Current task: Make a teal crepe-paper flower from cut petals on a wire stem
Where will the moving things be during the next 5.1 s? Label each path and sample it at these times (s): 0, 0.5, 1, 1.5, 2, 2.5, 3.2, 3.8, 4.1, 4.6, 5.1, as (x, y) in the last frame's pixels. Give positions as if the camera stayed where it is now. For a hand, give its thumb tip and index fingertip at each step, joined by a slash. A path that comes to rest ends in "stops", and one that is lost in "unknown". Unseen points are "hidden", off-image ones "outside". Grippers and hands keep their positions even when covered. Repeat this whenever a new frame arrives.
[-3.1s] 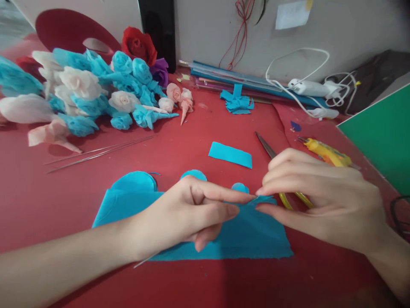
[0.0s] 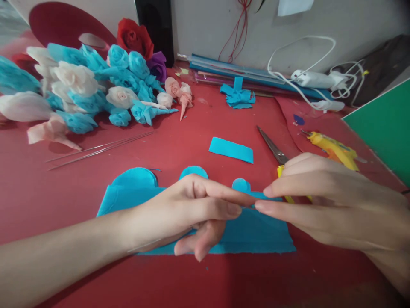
wire stem with teal paper tip: (251, 205) (257, 206) (264, 208) (262, 218) (265, 211) (256, 218) (253, 198) hidden (272, 142) (278, 157) (275, 152)
small teal crepe-paper petal: (241, 185) (241, 185) (241, 185) (241, 185) (241, 185) (241, 185) (241, 185) (241, 185) (241, 185) (244, 187) (251, 188)
left hand: (239, 210)/(273, 210) (239, 211)/(276, 212) (240, 218)/(274, 213) (246, 224)/(274, 219) (248, 220)/(272, 219) (250, 225)/(257, 225) (248, 207)/(252, 220) unknown
right hand: (264, 198)/(267, 203) (272, 202)/(264, 210) (263, 230)/(268, 211) (272, 225)/(269, 229) (272, 247)/(267, 220) (261, 223)/(281, 238) (309, 128)/(312, 109) (262, 242)/(230, 235) (279, 179)/(270, 193) (277, 157)/(271, 166) (272, 156)/(269, 164)

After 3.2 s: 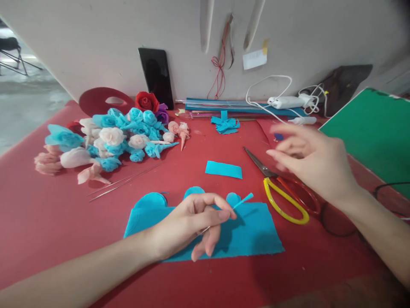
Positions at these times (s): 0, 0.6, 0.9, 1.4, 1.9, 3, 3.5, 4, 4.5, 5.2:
wire stem with teal paper tip: (234, 206) (211, 172) (235, 169) (252, 174) (252, 170) (252, 182) (258, 185) stops
small teal crepe-paper petal: (233, 198) (233, 198) (233, 198) (236, 200) (241, 200) (246, 172) (249, 173) (246, 174) (247, 177) (247, 183)
left hand: (231, 213)/(235, 222) (222, 194)/(227, 203) (225, 202)/(234, 190) (233, 202)/(235, 200) (235, 199)/(232, 205) (253, 175)/(260, 180) (258, 181)/(261, 180) (259, 181)/(259, 183) (264, 186)/(264, 188) (267, 191)/(268, 198)
right hand: (269, 152)/(268, 139) (233, 229)/(214, 227) (241, 192)/(238, 201) (250, 174)/(249, 181) (250, 173)/(249, 179) (254, 212)/(247, 223) (261, 218)/(253, 232) (261, 216)/(252, 234) (260, 219)/(254, 240) (264, 224)/(256, 233)

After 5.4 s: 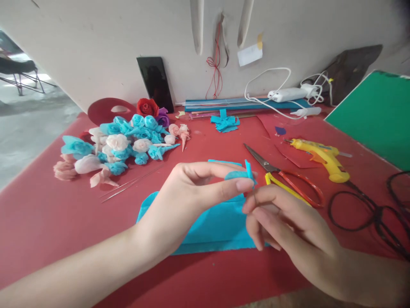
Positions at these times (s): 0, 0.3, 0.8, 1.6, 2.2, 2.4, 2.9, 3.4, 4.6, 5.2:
wire stem with teal paper tip: (251, 179) (253, 180) (254, 184) (259, 191) (262, 192) (263, 197) (265, 197) (266, 201) (259, 200) (255, 198)
small teal crepe-paper petal: (236, 176) (238, 178) (239, 182) (243, 185) (258, 205) (254, 203) (254, 200) (258, 201) (255, 208) (252, 206)
left hand: (251, 181)/(254, 186) (255, 187)/(257, 185) (256, 189)/(257, 196) (256, 190)/(257, 201) (259, 200)/(264, 199) (262, 205)/(266, 200) (266, 206)/(266, 196) (267, 207)/(272, 204) (261, 203)/(262, 214) (254, 200)/(255, 210)
right hand: (260, 212)/(250, 219) (256, 214)/(245, 221) (252, 215)/(238, 215) (255, 214)/(255, 240) (276, 216)/(274, 229) (277, 220)/(284, 231) (279, 219)/(280, 224) (277, 219)/(287, 236) (264, 211)/(269, 219) (258, 209)/(286, 230)

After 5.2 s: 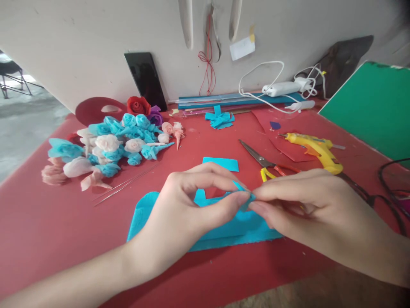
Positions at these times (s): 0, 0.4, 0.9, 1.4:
right hand: (252, 205)/(280, 225) (249, 203)/(271, 221) (250, 204)/(251, 212) (248, 212)/(254, 224)

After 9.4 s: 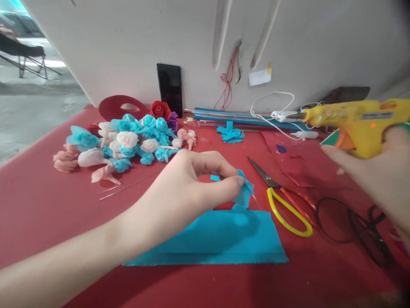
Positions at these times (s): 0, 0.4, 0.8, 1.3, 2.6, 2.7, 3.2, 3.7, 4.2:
wire stem with teal paper tip: (251, 192) (251, 195) (268, 203) (274, 218) (278, 250) (277, 250) (274, 260) (265, 242) (263, 226)
small teal crepe-paper petal: (243, 193) (242, 192) (257, 205) (262, 219) (263, 245) (262, 245) (264, 253) (258, 234) (256, 217)
yellow hot glue gun: (362, 121) (318, 167) (314, 160) stops
left hand: (242, 181)/(240, 197) (244, 185)/(238, 201) (256, 191)/(256, 207) (260, 205)/(267, 219) (266, 229)/(276, 243) (267, 233)/(278, 247) (267, 236)/(274, 254) (260, 225)/(262, 239) (255, 208)/(256, 224)
right hand: (321, 148)/(350, 139) (300, 164)/(308, 172) (283, 194)/(277, 196) (265, 217)/(281, 230) (266, 225)/(277, 254) (267, 226)/(276, 255) (259, 249)/(273, 260) (258, 234)/(271, 253) (257, 215)/(261, 233)

